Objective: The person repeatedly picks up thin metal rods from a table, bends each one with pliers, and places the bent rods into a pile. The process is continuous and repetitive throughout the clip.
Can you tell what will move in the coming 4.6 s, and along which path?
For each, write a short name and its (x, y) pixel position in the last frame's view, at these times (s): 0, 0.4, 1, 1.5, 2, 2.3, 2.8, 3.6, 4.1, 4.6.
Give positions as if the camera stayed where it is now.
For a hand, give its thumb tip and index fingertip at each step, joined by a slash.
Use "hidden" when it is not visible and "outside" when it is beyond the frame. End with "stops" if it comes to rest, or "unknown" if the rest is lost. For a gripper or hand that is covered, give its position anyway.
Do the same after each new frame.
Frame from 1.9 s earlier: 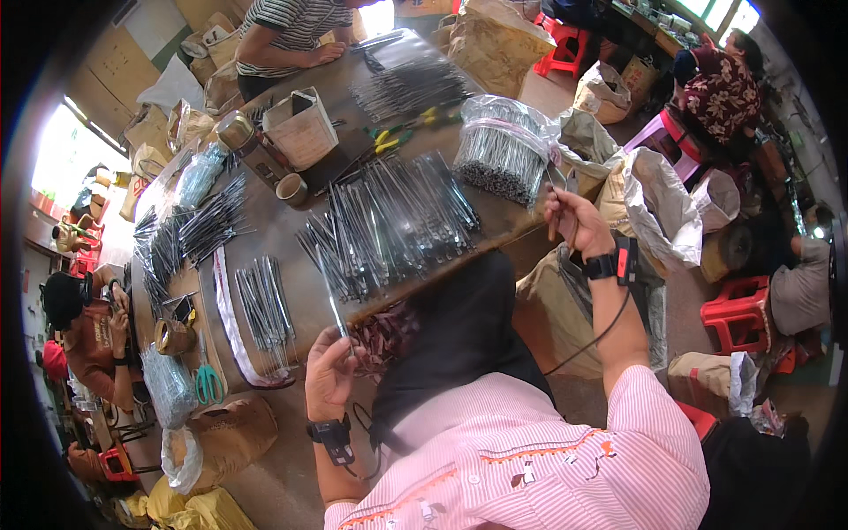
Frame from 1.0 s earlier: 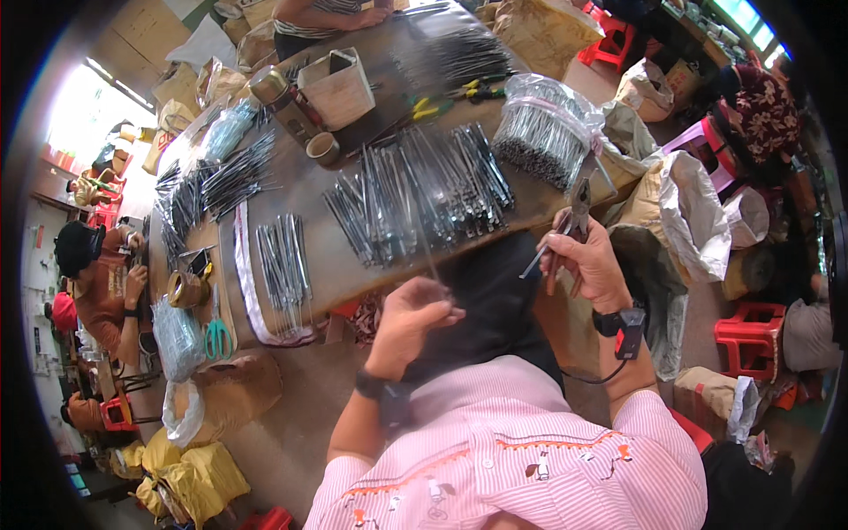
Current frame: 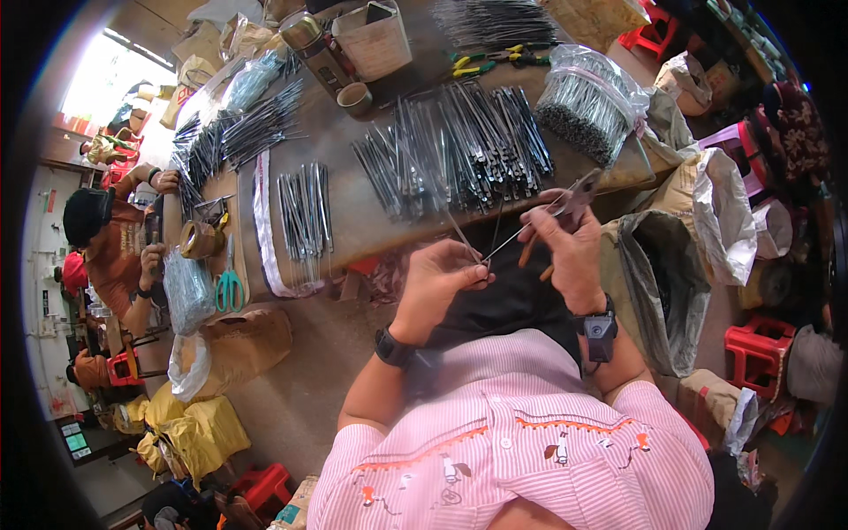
metal pliers with brown handles: (566, 215) (560, 219) (558, 229) (554, 250) (538, 255) (536, 252) (504, 239) (526, 239) (619, 201) (632, 160)
flat metal rod: (453, 221) (491, 212) (526, 228) (559, 287) (561, 276) (562, 261) hidden hidden hidden hidden
thin metal wire rod: (523, 229) (526, 243) (519, 239) (536, 221) (535, 213) (529, 214) hidden hidden hidden hidden
left hand: (484, 269)/(481, 255) (506, 290)/(512, 262) (501, 258)/(500, 255) (497, 257)/(508, 243) (497, 249)/(505, 236) (501, 254)/(497, 234) (372, 237)/(367, 229) (382, 205)/(367, 199) (368, 217)/(355, 209) (365, 216)/(367, 216)
right hand: (534, 216)/(537, 201) (531, 230)/(529, 213) (541, 228)/(526, 232) (551, 299)/(531, 261) (553, 281)/(535, 243) (552, 278)/(539, 256) (517, 272)/(498, 236) (536, 278)/(512, 248) (618, 193)/(611, 187) (611, 161)/(623, 159)

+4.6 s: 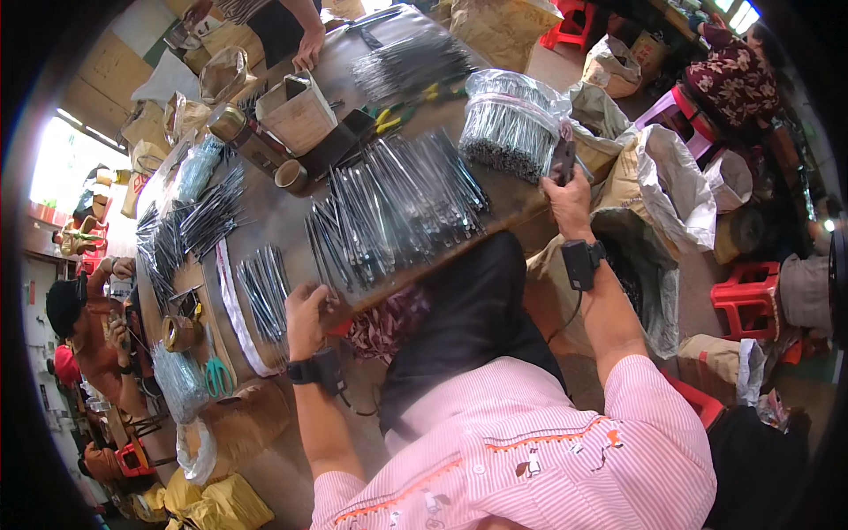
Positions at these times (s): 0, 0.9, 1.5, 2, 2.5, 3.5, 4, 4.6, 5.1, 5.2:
metal pliers with brown handles: (566, 170) (530, 224) (490, 258) (491, 249) (484, 257) (486, 289) (484, 287) (460, 290) (439, 285) (434, 289)
flat metal rod: (318, 258) (397, 265) (400, 273) (415, 269) (435, 256) (502, 314) (506, 306) (430, 265) (401, 267) (394, 271)
thin metal wire rod: hidden (519, 226) (472, 265) (457, 279) (455, 286) (466, 257) (470, 252) (445, 249) (415, 246) (409, 250)
left hand: (323, 288)/(325, 288) (410, 311)/(410, 295) (435, 308)/(430, 298) (446, 324)/(444, 306) (447, 311)/(451, 298) (439, 300)/(445, 286) (443, 298)/(448, 287) (410, 317)/(397, 293) (386, 334)/(368, 313) (382, 332)/(364, 312)
right hand: (545, 177)/(557, 171) (517, 218)/(516, 217) (460, 278)/(462, 270) (468, 258)/(465, 243) (459, 270)/(460, 261) (503, 326)/(472, 285) (503, 303)/(483, 276) (475, 306)/(457, 287) (454, 305)/(436, 288) (450, 307)/(432, 289)

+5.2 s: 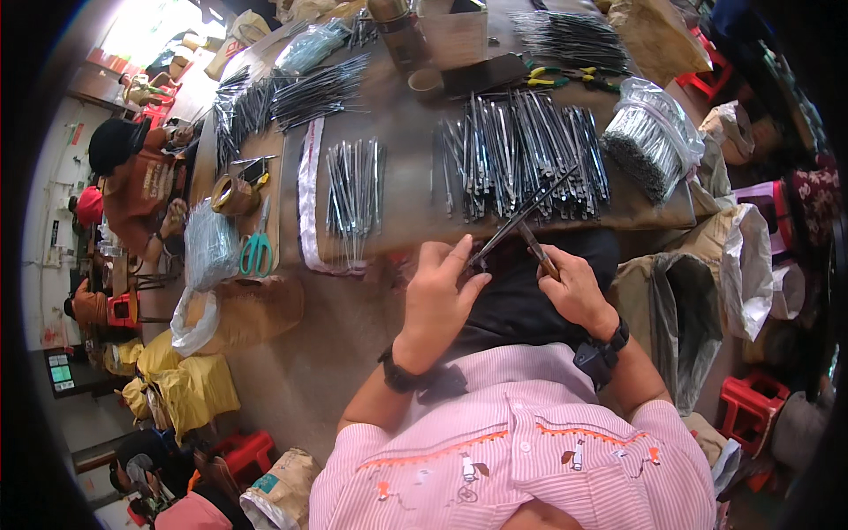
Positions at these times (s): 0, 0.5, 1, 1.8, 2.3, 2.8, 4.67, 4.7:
metal pliers with brown handles: (538, 252) (556, 242) (563, 249) (647, 257) (664, 241) (678, 223) (634, 236) (636, 236)
flat metal rod: (519, 217) (337, 192) hidden hidden hidden hidden hidden hidden
thin metal wire rod: (537, 204) (341, 189) hidden hidden hidden hidden hidden hidden
flat metal rod: hidden hidden hidden (433, 167) (429, 179) (439, 188) (516, 227) (514, 226)
thin metal wire rod: hidden hidden hidden hidden hidden (663, 198) (578, 241) (579, 241)
left hand: (480, 271)/(471, 243) (353, 222)/(348, 218) (427, 214)/(413, 205) (446, 217)/(446, 208) (443, 234)/(437, 221) (449, 246)/(445, 236) (536, 271)/(534, 257) (536, 273)/(534, 258)
right hand: (546, 276)/(535, 252) (558, 278)/(543, 242) (562, 284)/(547, 249) (655, 262)/(644, 237) (660, 224)/(655, 228) (669, 208)/(664, 210) (600, 228)/(603, 215) (606, 225)/(608, 213)

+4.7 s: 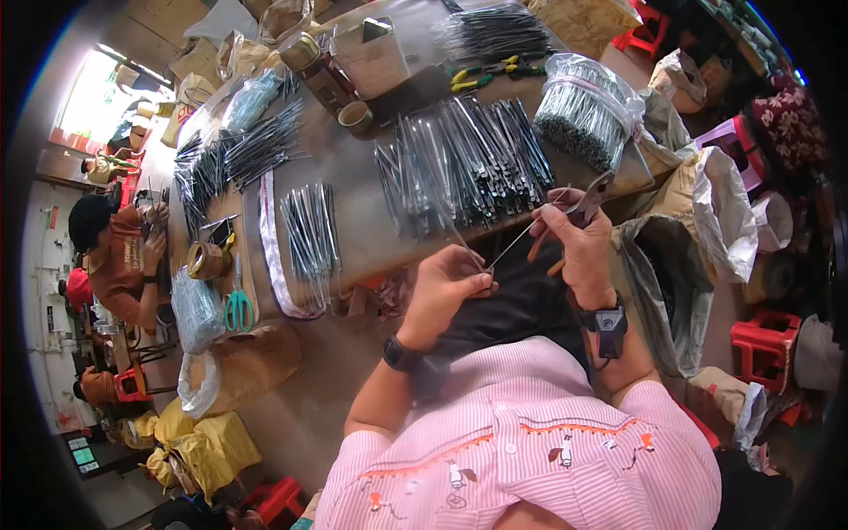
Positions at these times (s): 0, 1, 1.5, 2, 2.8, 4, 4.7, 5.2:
metal pliers with brown handles: (580, 213) (562, 238) (555, 240) (562, 260) (540, 265) (528, 249) (629, 199) (635, 184)
flat metal rod: (457, 235) (499, 237) (528, 256) (561, 295) (562, 286) hidden hidden hidden
thin metal wire rod: (523, 233) (525, 266) (521, 265) (539, 232) (536, 226) hidden hidden hidden
left hand: (488, 275)/(484, 261) (515, 299)/(518, 278) (509, 271)/(507, 271) (506, 269)/(512, 253) (502, 267)/(510, 254) (387, 232)/(370, 227) (376, 223)/(378, 224) (373, 245)/(373, 236)
right hand: (545, 211)/(547, 198) (537, 243)/(534, 238) (528, 250)/(526, 245) (558, 301)/(534, 274) (558, 287)/(544, 263) (536, 286)/(511, 257) (630, 194)/(622, 187) (617, 179)/(618, 176)

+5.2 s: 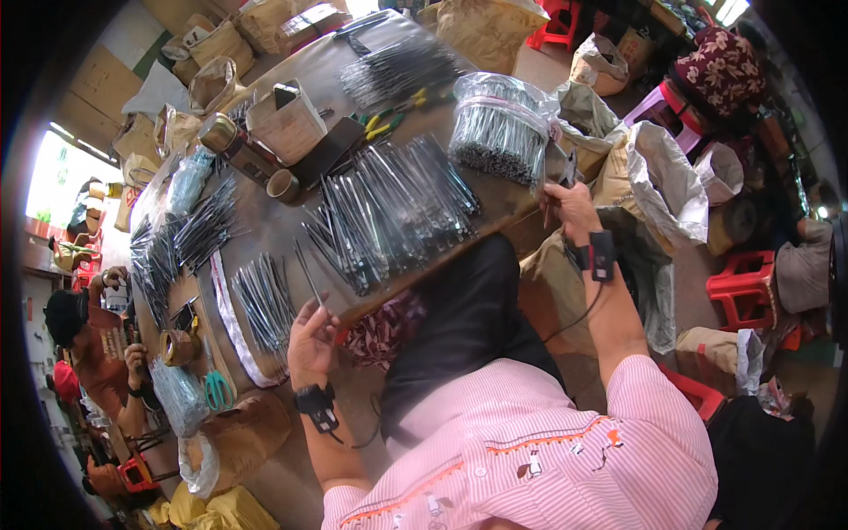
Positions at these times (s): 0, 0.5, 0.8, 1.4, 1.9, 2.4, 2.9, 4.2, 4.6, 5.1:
metal pliers with brown handles: (563, 185) (555, 186) (555, 200) (508, 224) (492, 245) (506, 240) (485, 260) (485, 288) (478, 292) (469, 284)
flat metal rod: (309, 274) (342, 280) (381, 271) (425, 269) (409, 272) (405, 285) (429, 279) (496, 330) (496, 321) (434, 271)
thin metal wire rod: hidden (544, 170) (540, 186) (493, 226) (463, 267) (458, 275) (458, 312) (464, 263) (465, 256) (454, 246)
left hand: (322, 309)/(320, 300) (357, 320)/(354, 305) (388, 322)/(389, 306) (433, 314)/(434, 301) (435, 305)/(429, 295) (436, 317)/(430, 304) (457, 329)/(457, 311) (440, 302)/(442, 288) (439, 300)/(441, 288) (420, 308)/(409, 289)
right hand: (544, 186)/(545, 182) (546, 167)/(541, 170) (541, 193)/(541, 196) (492, 219)/(489, 216) (466, 262)/(468, 250) (476, 244)/(478, 230) (468, 275)/(466, 265) (497, 325)/(470, 285) (500, 309)/(476, 278) (484, 303)/(470, 288)

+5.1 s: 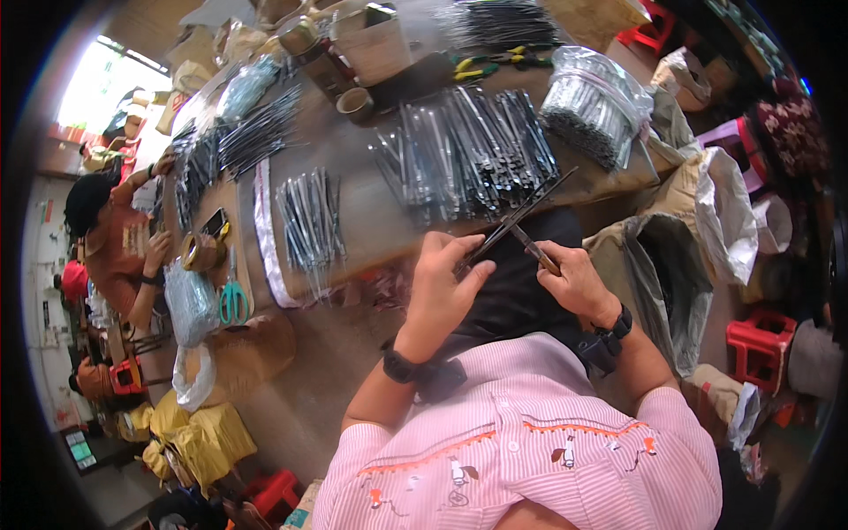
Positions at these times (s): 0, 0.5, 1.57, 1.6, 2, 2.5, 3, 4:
metal pliers with brown handles: (534, 249) (534, 232) (641, 210) (643, 208) (637, 178) (630, 191) (601, 225) (574, 237)
flat metal rod: (510, 225) (308, 218) hidden hidden hidden hidden hidden hidden
thin metal wire rod: (533, 205) (310, 213) hidden hidden hidden hidden hidden hidden
flat metal rod: hidden hidden (396, 176) (397, 175) (396, 181) (406, 208) (490, 223) (510, 228)
thin metal wire rod: hidden hidden hidden hidden hidden (623, 164) (589, 212) (537, 251)
left hand: (486, 259)/(478, 236) (321, 245)/(312, 241) (396, 207)/(395, 210) (397, 206)/(396, 208) (395, 221)/(395, 209) (405, 252)/(404, 235) (500, 271)/(499, 255) (513, 290)/(514, 271)
right hand: (545, 272)/(534, 253) (539, 265)/(518, 233) (635, 218)/(625, 210) (643, 211)/(631, 204) (629, 163)/(624, 164) (622, 174)/(618, 177) (575, 220)/(575, 213) (548, 236)/(543, 221)

